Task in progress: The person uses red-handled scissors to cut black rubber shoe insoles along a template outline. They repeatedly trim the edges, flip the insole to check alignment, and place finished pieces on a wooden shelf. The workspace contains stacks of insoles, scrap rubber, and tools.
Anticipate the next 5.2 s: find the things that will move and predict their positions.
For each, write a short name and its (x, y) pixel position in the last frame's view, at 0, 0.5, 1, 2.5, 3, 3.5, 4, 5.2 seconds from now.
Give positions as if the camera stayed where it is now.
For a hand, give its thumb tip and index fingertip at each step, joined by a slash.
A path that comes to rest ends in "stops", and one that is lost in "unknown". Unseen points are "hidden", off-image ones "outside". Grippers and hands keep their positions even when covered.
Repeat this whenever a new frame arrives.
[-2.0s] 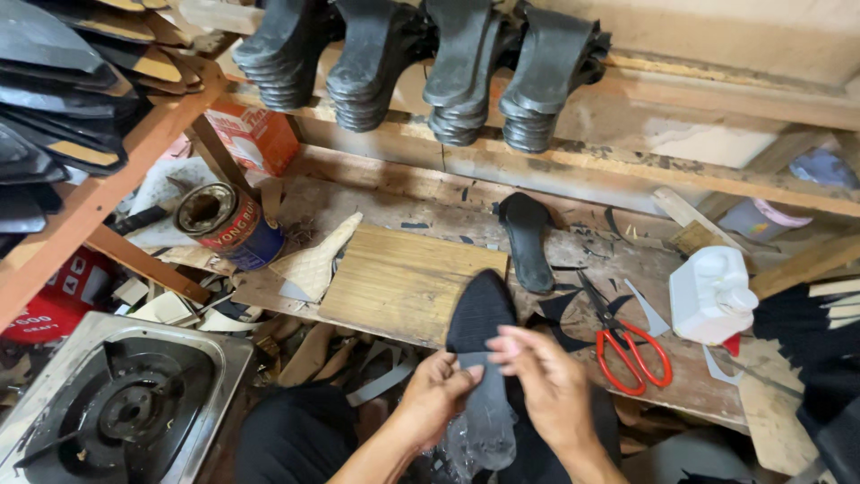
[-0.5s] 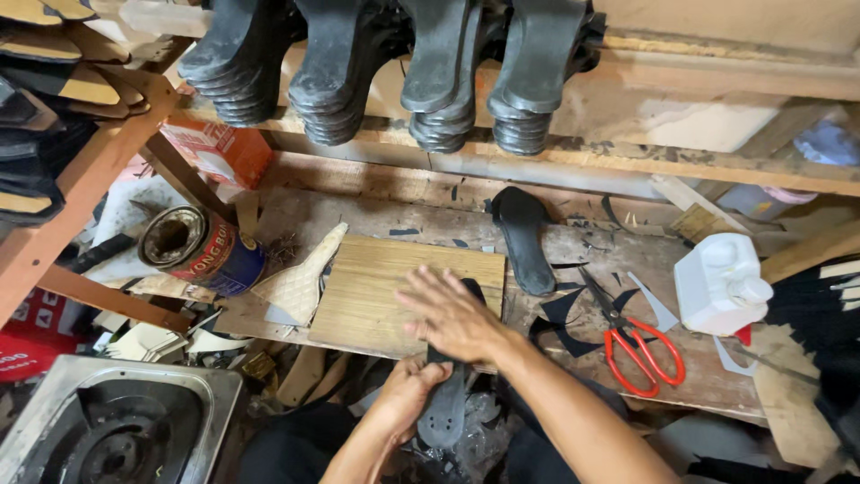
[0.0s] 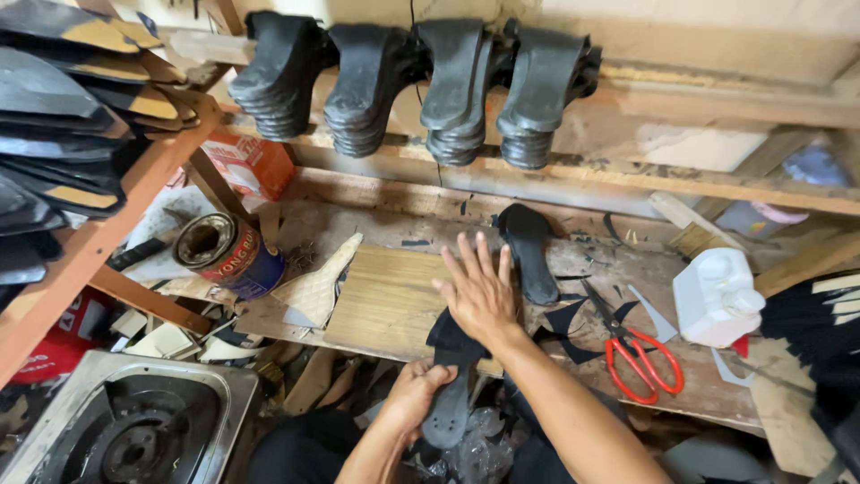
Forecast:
insole with black pointed toe cover: (454, 367) (483, 372) (491, 396) hidden hidden hidden hidden hidden
left hand: (453, 371)/(460, 370) (475, 383)/(478, 376) (474, 373)/(486, 381) outside (459, 295)/(456, 297) (468, 293)/(464, 299) (474, 289)/(468, 293) (469, 284)/(465, 292)
right hand: (437, 279)/(446, 244) (504, 351)/(504, 339) (524, 378)/(516, 379) (513, 281)/(532, 248) (533, 283)/(538, 263) (434, 26)/outside outside outside

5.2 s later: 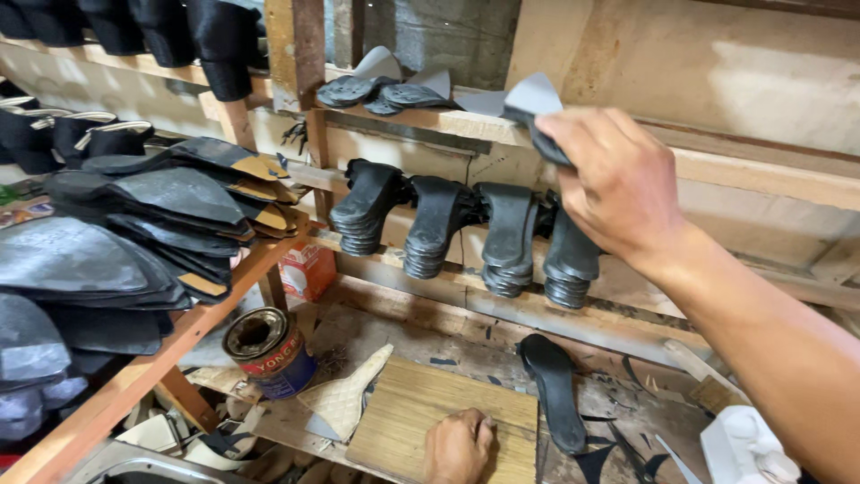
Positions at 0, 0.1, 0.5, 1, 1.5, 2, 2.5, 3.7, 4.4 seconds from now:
single grey-tipped insole: (540, 118) (509, 99) (471, 99) (471, 99) (471, 99) (471, 99) hidden hidden hidden
bunch of grey-tipped black insoles: (387, 89) (387, 89) (387, 89) (362, 81) (386, 68) (355, 81) (411, 106) (424, 372) (424, 372)
left hand: (494, 412)/(488, 421) (494, 413)/(489, 419) (505, 411)/(497, 411) (503, 408)/(495, 413) (502, 416)/(495, 421) (502, 422)/(496, 427) (492, 423)/(487, 427) (488, 435)/(479, 436) outside
right hand: (563, 158)/(545, 125) (520, 134)/(512, 100) (366, 129)/(376, 48) (364, 85)/(356, 73) (396, 80)/(387, 63) (358, 98)/(355, 78) (455, 119)/(434, 102) outside outside

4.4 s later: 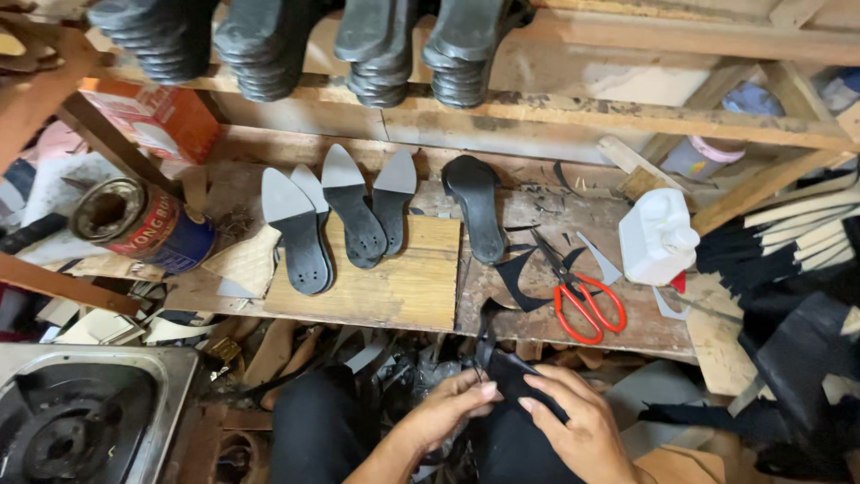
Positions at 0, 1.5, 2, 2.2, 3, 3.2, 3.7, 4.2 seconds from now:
flat black sole template: hidden (512, 297) (482, 338) (482, 339) (478, 338) stops
black rubber sheet: (519, 393) (501, 391) (518, 393) stops
left hand: (490, 384)/(500, 382) (438, 344)/(469, 349) (439, 346)/(473, 346) (439, 346)/(474, 350) (440, 346)/(476, 357) (438, 347)/(475, 355) (440, 347)/(475, 354) (463, 368)/(474, 357)
right hand: (529, 406)/(533, 382) (556, 229)/(551, 219) (496, 265)/(487, 261) (496, 263)/(487, 259) (490, 262)/(481, 259) (490, 261)/(482, 259) (492, 261)/(483, 258) (492, 270)/(483, 260)

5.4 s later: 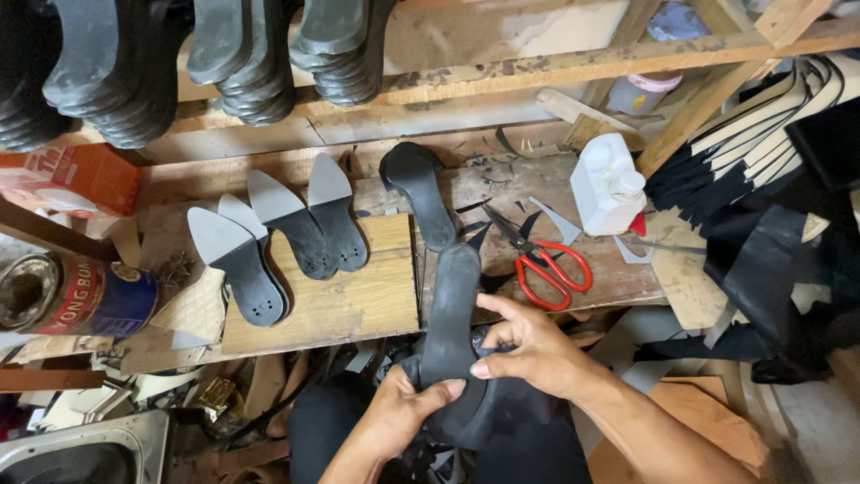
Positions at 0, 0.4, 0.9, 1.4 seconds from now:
black rubber sheet: (494, 403) (543, 394) (505, 370) (499, 380)
left hand: (456, 387)/(464, 376) (467, 375)/(475, 369) (450, 362)/(458, 358) (456, 388)/(464, 381)
right hand: (480, 373)/(474, 300) (603, 393)/(594, 354) (550, 334)/(555, 311) (515, 364)/(498, 319)

